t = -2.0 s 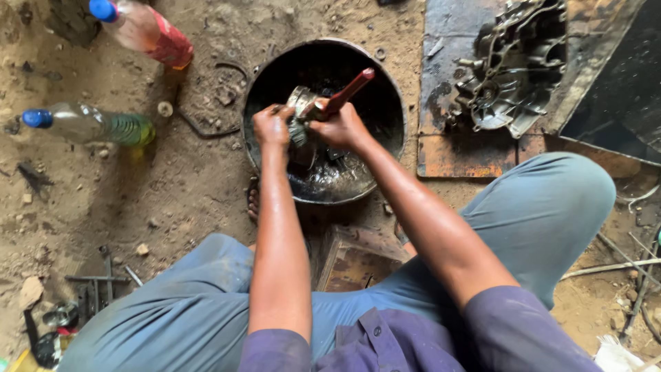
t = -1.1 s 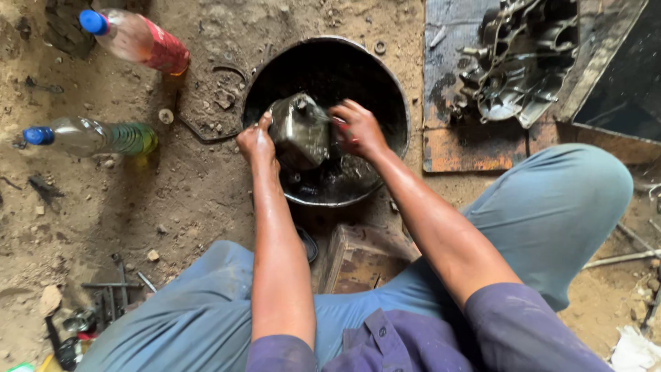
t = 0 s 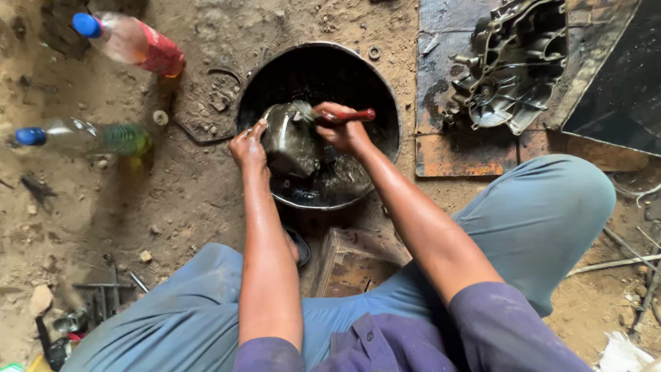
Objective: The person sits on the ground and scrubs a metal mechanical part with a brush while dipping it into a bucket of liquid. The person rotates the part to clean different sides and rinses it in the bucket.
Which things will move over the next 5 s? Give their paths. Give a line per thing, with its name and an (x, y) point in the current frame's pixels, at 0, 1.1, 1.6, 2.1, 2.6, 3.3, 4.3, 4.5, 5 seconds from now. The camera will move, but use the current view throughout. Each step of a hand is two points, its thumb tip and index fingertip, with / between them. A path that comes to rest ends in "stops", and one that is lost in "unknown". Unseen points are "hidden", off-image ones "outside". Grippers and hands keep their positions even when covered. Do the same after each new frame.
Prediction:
metal engine cover: (291, 139) (297, 138) (300, 139) (301, 135) (299, 137) (297, 137) (298, 144) (301, 138) (305, 138)
red-handled brush: (339, 116) (327, 104) (338, 109) (346, 111) (354, 103) (354, 99) (317, 92) (321, 86) (344, 120)
left hand: (264, 120)/(258, 140) (271, 116)/(269, 129) (276, 115)/(273, 123) (278, 117)/(276, 126) (276, 119)/(272, 125) (270, 116)/(266, 132) (278, 107)/(281, 125) (282, 111)/(283, 128) (290, 114)/(285, 122)
right hand: (322, 130)/(319, 116) (328, 111)/(320, 101) (329, 114)/(320, 108) (332, 116)/(325, 107) (327, 117)/(318, 105) (330, 116)/(325, 107) (306, 130)/(298, 119) (313, 105)/(311, 91) (339, 138)/(338, 122)

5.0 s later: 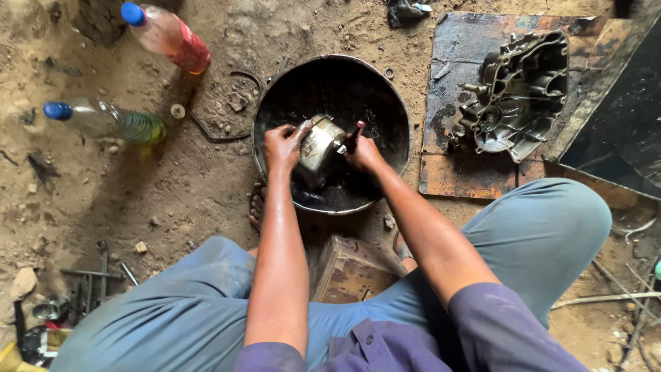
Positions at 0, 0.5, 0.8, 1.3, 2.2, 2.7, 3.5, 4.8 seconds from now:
red-handled brush: (353, 137) (366, 105) (360, 110) (364, 117) (348, 121) (358, 120) (353, 137) (343, 105)
left hand: (308, 124)/(301, 132) (327, 138)/(317, 139) (331, 141)/(316, 133) (325, 141)/(313, 129) (327, 141)/(320, 132) (326, 140)/(320, 133) (297, 118)/(304, 137) (302, 116)/(313, 115)
right hand: (347, 154)/(348, 139) (350, 131)/(348, 122) (349, 125)/(348, 117) (344, 123)/(341, 119) (339, 131)/(334, 118) (338, 132)/(331, 119) (356, 141)/(354, 126) (323, 127)/(320, 116)

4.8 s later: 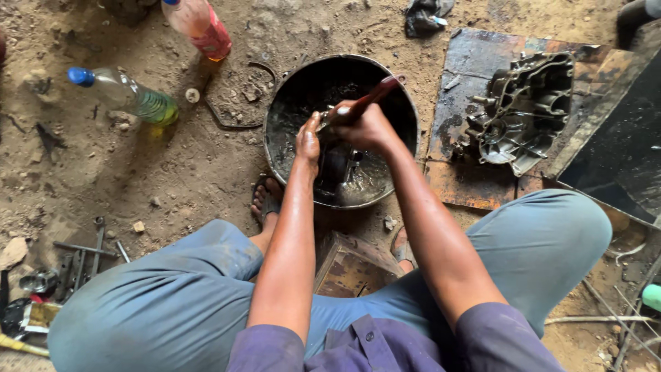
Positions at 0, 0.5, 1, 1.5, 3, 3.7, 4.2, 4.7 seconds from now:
metal engine cover: (332, 152) (327, 141) (326, 150) (324, 157) (330, 145) (322, 150) (314, 135) (313, 124)
red-handled brush: (359, 105) (371, 131) (349, 123) (341, 126) (396, 103) (362, 101) (352, 112) (352, 112)
dark finned engine block: hidden (349, 162) hidden hidden hidden hidden (354, 144) (378, 142)
left hand: (316, 114)/(327, 115) (322, 123)/(312, 116) (320, 115)/(319, 124) (323, 128)/(318, 129) (319, 113)/(317, 129) (312, 134)/(311, 133) (289, 115)/(291, 127) (298, 123)/(289, 122)
right hand: (338, 126)/(336, 114) (368, 135)/(367, 124) (345, 131)/(343, 119) (342, 133)/(339, 122) (371, 108)/(371, 95) (362, 115)/(360, 108) (358, 147)/(363, 130) (352, 157)/(362, 138)

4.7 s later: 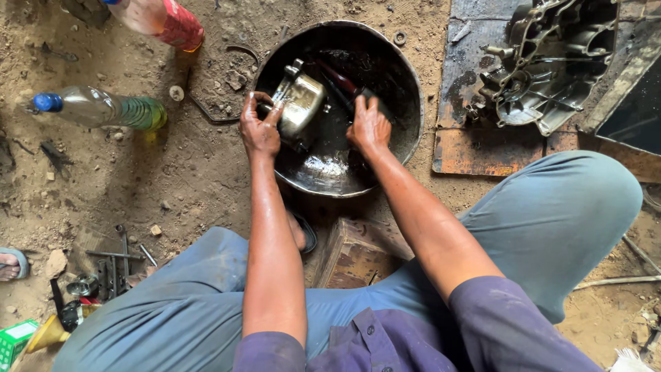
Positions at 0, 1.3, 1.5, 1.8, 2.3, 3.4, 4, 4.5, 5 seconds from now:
metal engine cover: (299, 104) (310, 115) (310, 116) (309, 117) (312, 119) stops
thin metal scraper: hidden hidden hidden (345, 92) (307, 116) (299, 120) (306, 113) (307, 118) (308, 120)
left hand: (282, 106)/(272, 106) (283, 124)/(278, 102) (283, 126)/(276, 103) (281, 125)/(285, 112) (287, 125)/(290, 113) (290, 127)/(287, 103) (292, 125)/(283, 97) (291, 124)/(276, 93) (292, 125)/(279, 93)
right hand: (351, 131)/(360, 107) (340, 129)/(346, 110) (342, 130)/(347, 118) (358, 125)/(360, 110) (333, 137)/(312, 111) (318, 136)/(306, 121) (317, 128)/(305, 117) (338, 130)/(318, 115) (340, 124)/(319, 114)

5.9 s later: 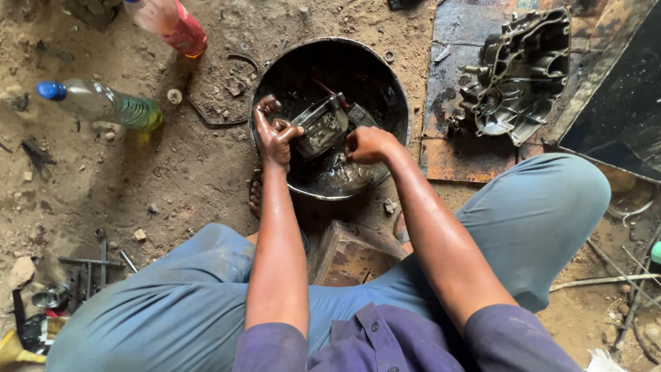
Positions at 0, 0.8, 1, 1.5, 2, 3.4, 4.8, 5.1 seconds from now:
metal engine cover: (319, 128) (313, 109) (319, 109) (308, 106) (313, 114) (321, 112) (325, 123) (321, 121)
red-handled brush: (333, 95) (344, 120) (354, 84) (384, 102) (347, 91) (356, 121) (340, 102) (356, 107)
left hand: (295, 130)/(274, 99) (293, 106)/(298, 108) (298, 110)/(294, 106) (284, 105)/(287, 103) (293, 106)/(303, 100) (304, 111)/(304, 113) (321, 115)/(313, 106) (313, 107)/(304, 99)
right hand: (359, 152)/(351, 149) (352, 133)/(357, 118) (368, 117)/(378, 98) (375, 114)/(383, 105) (320, 98)/(322, 83) (359, 128)/(357, 115) (347, 111)/(343, 101) (340, 113)/(339, 100)

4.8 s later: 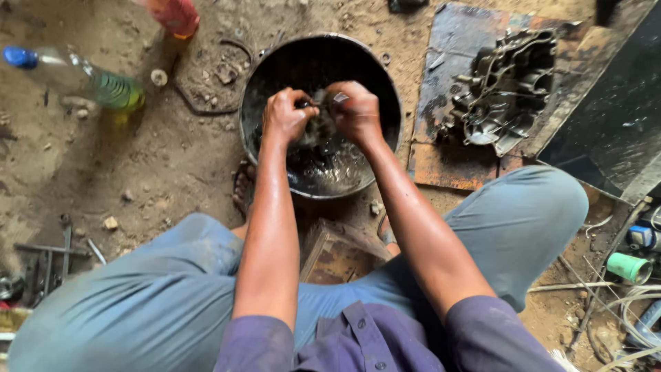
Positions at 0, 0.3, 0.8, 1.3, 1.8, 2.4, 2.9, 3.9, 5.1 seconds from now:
metal engine cover: (318, 121) (315, 118) (314, 123) (311, 125) (311, 122) (309, 129) (311, 126) (303, 123) (305, 119)
red-handled brush: (339, 100) (354, 106) (350, 100) (335, 100) (349, 119) (333, 103) (352, 92) (338, 106) (360, 89)
left hand: (315, 112)/(308, 103) (308, 104)/(299, 96) (306, 105)/(302, 100) (308, 115)/(296, 90) (298, 104)/(296, 95) (296, 119)/(277, 58) (299, 118)/(279, 69) (292, 104)/(284, 89) (287, 101)/(277, 83)
right hand: (341, 110)/(338, 100) (334, 112)/(334, 99) (331, 107)/(325, 94) (329, 102)/(326, 91) (334, 132)/(340, 119) (308, 114)/(306, 97) (325, 97)/(323, 82) (316, 121)/(309, 104) (342, 96)/(342, 86)

